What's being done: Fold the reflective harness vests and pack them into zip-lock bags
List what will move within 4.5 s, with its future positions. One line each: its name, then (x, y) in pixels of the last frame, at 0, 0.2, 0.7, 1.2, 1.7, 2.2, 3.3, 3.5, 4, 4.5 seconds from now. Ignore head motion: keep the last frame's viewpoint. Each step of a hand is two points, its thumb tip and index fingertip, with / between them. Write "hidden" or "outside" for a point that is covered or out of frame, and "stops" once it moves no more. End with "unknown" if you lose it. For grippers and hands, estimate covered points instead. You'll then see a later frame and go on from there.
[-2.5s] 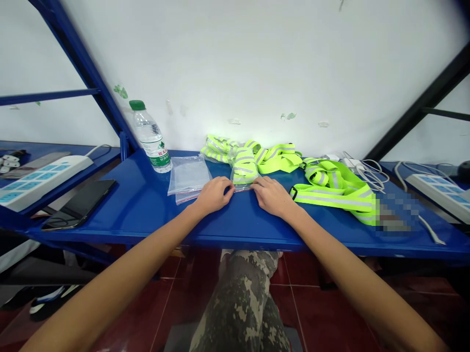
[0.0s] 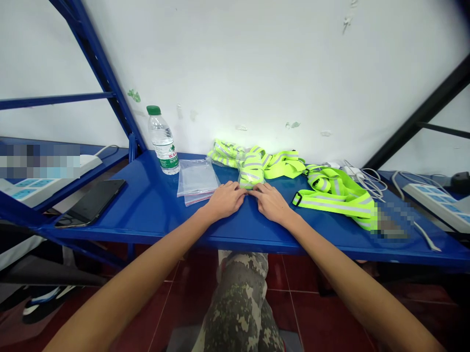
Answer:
zip-lock bag with folded vest: (252, 170) (252, 170) (252, 170) (252, 171) (252, 171) (253, 171) (267, 165) (266, 168) (257, 174) (257, 182)
left hand: (244, 196)/(245, 195) (242, 195)/(241, 196) (240, 195)/(239, 196) (241, 196)/(240, 196) (241, 196)/(241, 197) (242, 196)/(240, 196) (269, 158)/(270, 145) (271, 153)/(268, 151) (262, 153)/(256, 159) (268, 160)/(261, 166)
right hand: (259, 199)/(248, 193) (258, 198)/(248, 193) (257, 199)/(245, 193) (257, 199)/(243, 192) (264, 198)/(255, 193) (272, 194)/(266, 189) (279, 175)/(277, 176) (279, 174)/(278, 175) (273, 180)/(275, 179) (270, 180)/(272, 178)

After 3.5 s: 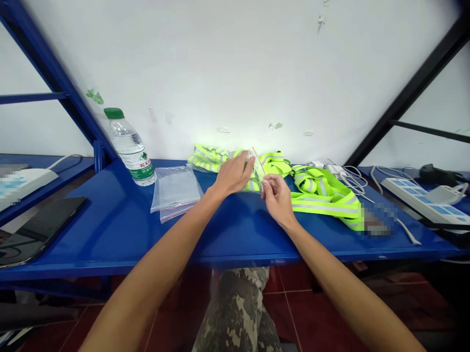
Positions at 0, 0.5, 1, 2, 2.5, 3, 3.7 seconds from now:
zip-lock bag with folded vest: (251, 174) (243, 181) (243, 189) (248, 189) (246, 195) (245, 196) (244, 191)
left hand: (255, 158)/(253, 155) (246, 158)/(241, 165) (253, 165)/(247, 172) (252, 170)/(244, 175) (245, 172)/(239, 183) (245, 171)/(239, 183) (248, 168)/(241, 172)
right hand: (265, 181)/(265, 180) (260, 187)/(262, 185) (256, 187)/(259, 184) (264, 183)/(263, 187) (249, 181)/(254, 188) (251, 182)/(254, 190) (249, 173)/(251, 184)

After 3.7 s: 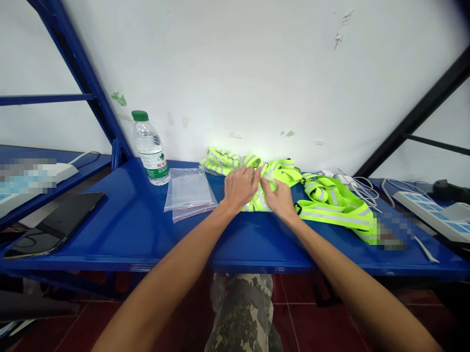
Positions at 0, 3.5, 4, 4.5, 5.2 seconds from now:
zip-lock bag with folded vest: (256, 196) (270, 171) stops
neon reflective harness vest: (279, 172) (282, 161) (289, 167) (277, 170) (273, 180)
left hand: (263, 172)/(254, 177) (230, 155)/(231, 158) (275, 161)/(251, 139) (268, 162)/(264, 159) (266, 173)/(267, 162)

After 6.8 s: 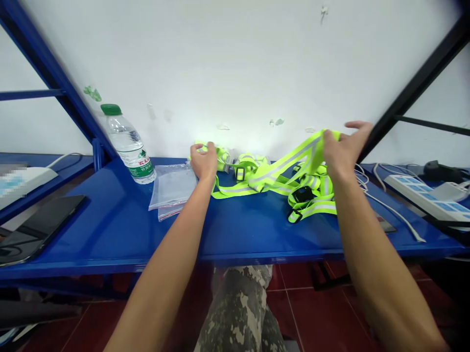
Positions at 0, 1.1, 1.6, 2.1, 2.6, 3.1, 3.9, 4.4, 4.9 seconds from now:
neon reflective harness vest: (275, 174) (273, 174) (256, 186) (269, 179) (252, 182) (266, 177) (264, 171) (269, 139) (258, 176)
left hand: (208, 143)/(205, 146) (217, 153)/(213, 155) (235, 156)/(237, 148) (244, 158)/(241, 146) (229, 151)/(234, 138) (243, 139)/(254, 143) (234, 139)/(228, 128) (221, 149)/(210, 119) (230, 167)/(218, 142)
right hand: (330, 136)/(347, 123) (320, 133)/(333, 137) (236, 176)/(241, 166) (287, 134)/(291, 130) (241, 181)/(235, 172) (249, 159)/(250, 129) (265, 151)/(269, 131) (317, 99)/(379, 44) (285, 137)/(286, 123)

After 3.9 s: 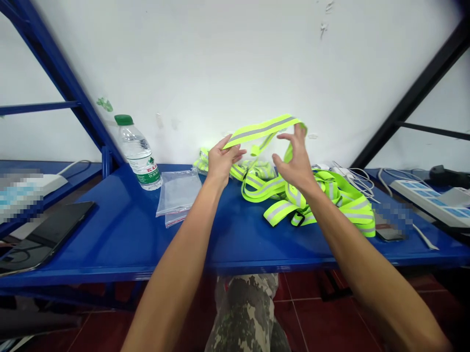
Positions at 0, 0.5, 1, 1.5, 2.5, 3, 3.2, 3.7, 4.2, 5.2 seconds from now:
neon reflective harness vest: (270, 176) (275, 145) (264, 181) (264, 198) (254, 179) (270, 179) (284, 182) (279, 166) (274, 157) (254, 182)
left hand: (240, 145)/(234, 134) (228, 154)/(217, 126) (235, 172)/(223, 148) (242, 188)/(247, 168) (185, 144)/(179, 144) (211, 150)/(215, 153) (252, 159)/(240, 148) (201, 112)/(197, 100) unknown
right hand: (271, 156)/(274, 137) (321, 106)/(380, 55) (290, 143)/(290, 129) (253, 189)/(251, 180) unknown

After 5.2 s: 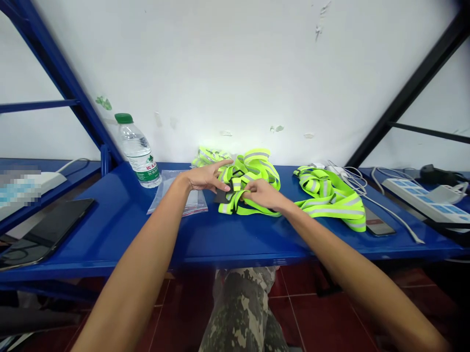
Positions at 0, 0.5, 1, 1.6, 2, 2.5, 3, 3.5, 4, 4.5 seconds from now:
neon reflective harness vest: (251, 181) (258, 172) (254, 182) (249, 192) (251, 194) (246, 197) (247, 197) stops
left hand: (232, 188)/(236, 162) (205, 132)/(199, 120) unknown

